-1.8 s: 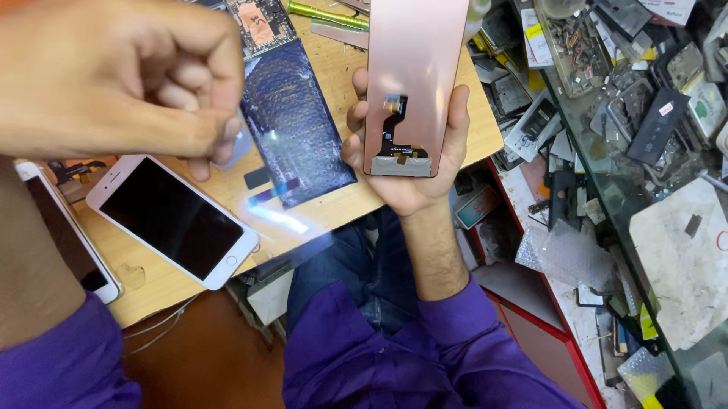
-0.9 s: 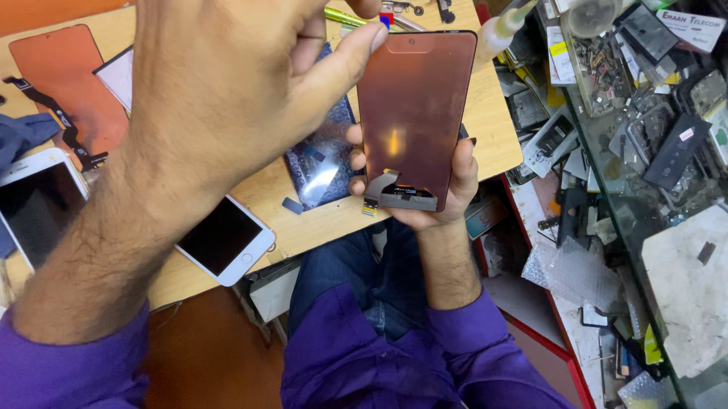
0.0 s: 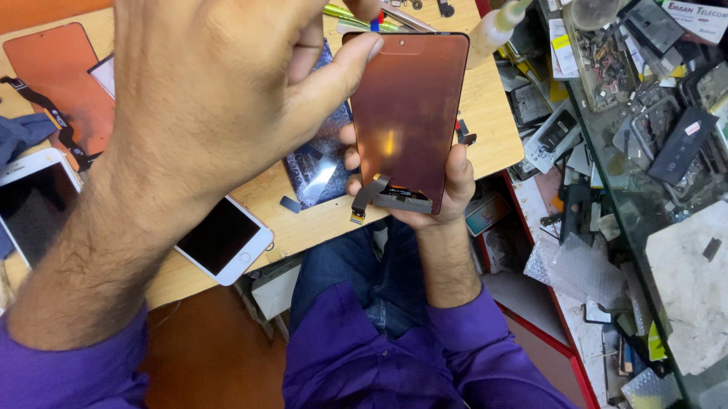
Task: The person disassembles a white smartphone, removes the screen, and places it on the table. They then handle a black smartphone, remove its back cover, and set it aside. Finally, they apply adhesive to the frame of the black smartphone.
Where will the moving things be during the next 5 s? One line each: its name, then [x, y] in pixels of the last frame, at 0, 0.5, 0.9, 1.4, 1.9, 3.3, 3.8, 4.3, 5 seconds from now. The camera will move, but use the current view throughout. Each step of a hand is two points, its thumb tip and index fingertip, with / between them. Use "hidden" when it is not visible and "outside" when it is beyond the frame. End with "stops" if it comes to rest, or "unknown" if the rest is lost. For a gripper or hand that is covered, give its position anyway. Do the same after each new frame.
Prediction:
copper-backed phone display panel: [405, 120] [404, 117] [404, 102] [429, 103] [450, 82] [454, 89] [451, 102] [465, 93] [474, 95]
clear film with dark stickers and blue tab: [311, 157] [311, 157] [311, 157] [311, 157] [311, 157] [84, 266] [41, 253] hidden hidden
clear film with red and blue pull tab: [404, 116] [397, 114] [387, 131] [351, 301] hidden hidden hidden hidden hidden
black smartphone frame: [240, 43] [240, 43] [240, 43] [240, 43] [240, 43] [240, 43] [240, 43] [257, 42] [264, 82]
left hand: [328, 57]/[319, 31] [332, 52]/[328, 40] [367, 105]/[355, 104] [321, 277]/[319, 275] [406, 340]/[400, 295] [97, 277]/[87, 271] [67, 274]/outside [274, 86]/[245, 25] [258, 70]/[248, 48]
right hand: [469, 150]/[377, 108] [449, 162]/[378, 100] [435, 157]/[398, 98] [489, 121]/[399, 103] [499, 108]/[423, 86] [505, 112]/[422, 92] [501, 119]/[418, 96] [514, 117]/[426, 88] [521, 119]/[442, 87]

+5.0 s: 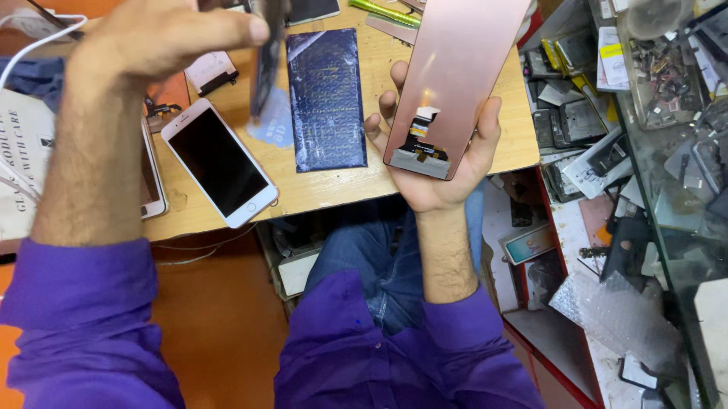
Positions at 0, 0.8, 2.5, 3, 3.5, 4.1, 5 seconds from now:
copper-backed phone display panel: [453, 75] [450, 75] [271, 67] [240, 70] [203, 74] stops
black smartphone frame: [268, 51] [315, 103] [354, 136] [354, 136] [332, 120] [321, 121] [376, 155]
dark blue bubble-wrap sleeve: [326, 100] [326, 100] [326, 100] [326, 100] [315, 111] [312, 114] [377, 157]
left hand: [256, 33]/[259, 21] [289, 54]/[270, 32] unknown
right hand: [501, 103]/[423, 66] [500, 101]/[420, 69] [170, 12]/[196, 40] unknown

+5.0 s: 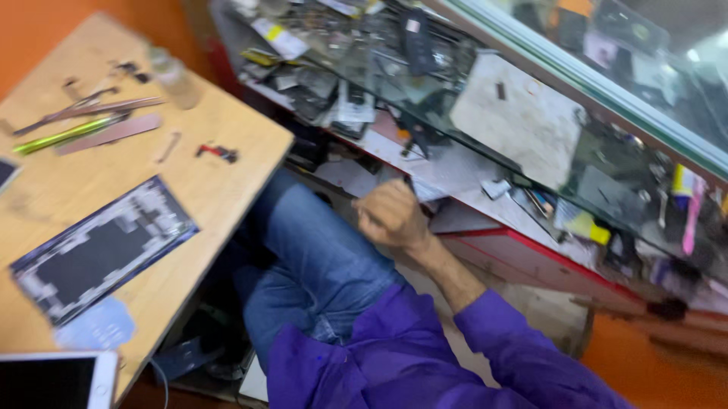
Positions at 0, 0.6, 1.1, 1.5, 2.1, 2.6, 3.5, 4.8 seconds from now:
yellow T7000 glue tube: hidden [646, 118] [524, 141] [386, 167] outside outside hidden outside
small blue glue cap: hidden hidden hidden [351, 218] outside outside hidden hidden
right hand: [365, 210]/[362, 209] [602, 106]/[610, 104] [639, 166]/[667, 161] [382, 200]/[377, 163] outside outside outside outside

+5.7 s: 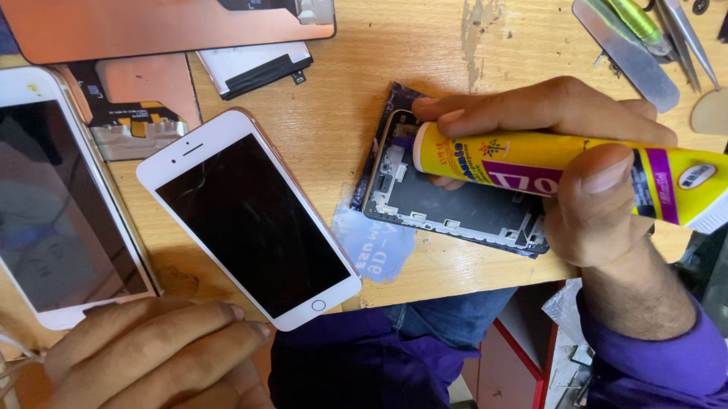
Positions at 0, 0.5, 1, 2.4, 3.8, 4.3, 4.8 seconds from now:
yellow T7000 glue tube: [563, 170] [562, 164] [562, 161] [569, 150] [585, 160] [590, 161] [601, 162]
left hand: [257, 342]/[253, 378] [258, 353]/[249, 388] [261, 353]/[253, 382] [260, 375]/[249, 392] [259, 382]/[219, 380] [258, 398]/[209, 371] [238, 388]/[196, 380]
right hand: [608, 172]/[464, 123] [615, 158]/[473, 120] [620, 156]/[478, 115] [629, 150]/[486, 98] [672, 169]/[493, 96] [683, 157]/[521, 106] [701, 166]/[536, 112]

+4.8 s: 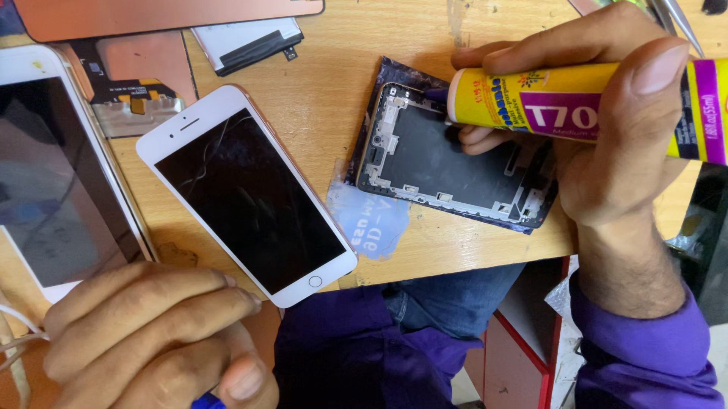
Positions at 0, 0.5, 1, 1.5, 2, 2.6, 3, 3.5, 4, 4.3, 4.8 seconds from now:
yellow T7000 glue tube: [586, 105] [598, 104] [619, 93] [642, 103] [659, 111] [669, 115] [681, 117] [679, 117] [690, 121] stops
small blue glue cap: [208, 402] [203, 397] [196, 386] [195, 391] [195, 388] [195, 387] [197, 383] [195, 383] [189, 378] stops
left hand: [251, 342]/[211, 345] [253, 335]/[211, 336] [254, 328]/[210, 333] [256, 327]/[210, 331] [252, 326]/[208, 330] [255, 321]/[214, 326] [258, 322]/[216, 324] [257, 319]/[214, 321] [251, 315]/[208, 314] [251, 311]/[211, 319] [245, 312]/[210, 313]
right hand: [670, 76]/[524, 73] [683, 84]/[534, 79] [704, 89]/[534, 81] [721, 91]/[552, 87] outside/[573, 93] outside/[580, 97] outside/[587, 100] outside/[589, 106] outside/[599, 109] outside/[599, 107] outside/[608, 114]

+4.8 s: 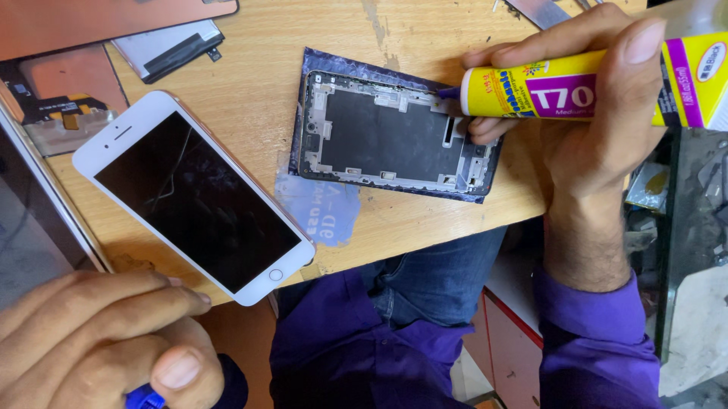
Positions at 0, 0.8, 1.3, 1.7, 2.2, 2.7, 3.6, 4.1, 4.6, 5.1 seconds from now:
yellow T7000 glue tube: [591, 85] [600, 94] [606, 98] [618, 101] [620, 103] [625, 103] [638, 107] [646, 118] [481, 209] [400, 162]
small blue glue cap: [144, 399] [142, 395] [133, 392] [133, 389] [128, 389] [125, 393] [126, 391] [108, 401] [130, 388] [127, 393]
left hand: [200, 326]/[167, 333] [202, 322]/[166, 329] [193, 325]/[161, 335] [186, 325]/[159, 331] [179, 344]/[164, 327] [172, 342]/[165, 324] [162, 341]/[159, 325] [171, 325]/[153, 336] [166, 329]/[158, 314] [164, 325]/[148, 330]
right hand: [646, 80]/[527, 88] [663, 76]/[528, 88] [667, 78]/[536, 87] [681, 83]/[549, 89] [682, 90]/[559, 100] [689, 86]/[568, 99] [708, 97]/[586, 100] outside/[602, 127] [541, 204]/[435, 168] [408, 133]/[365, 113]

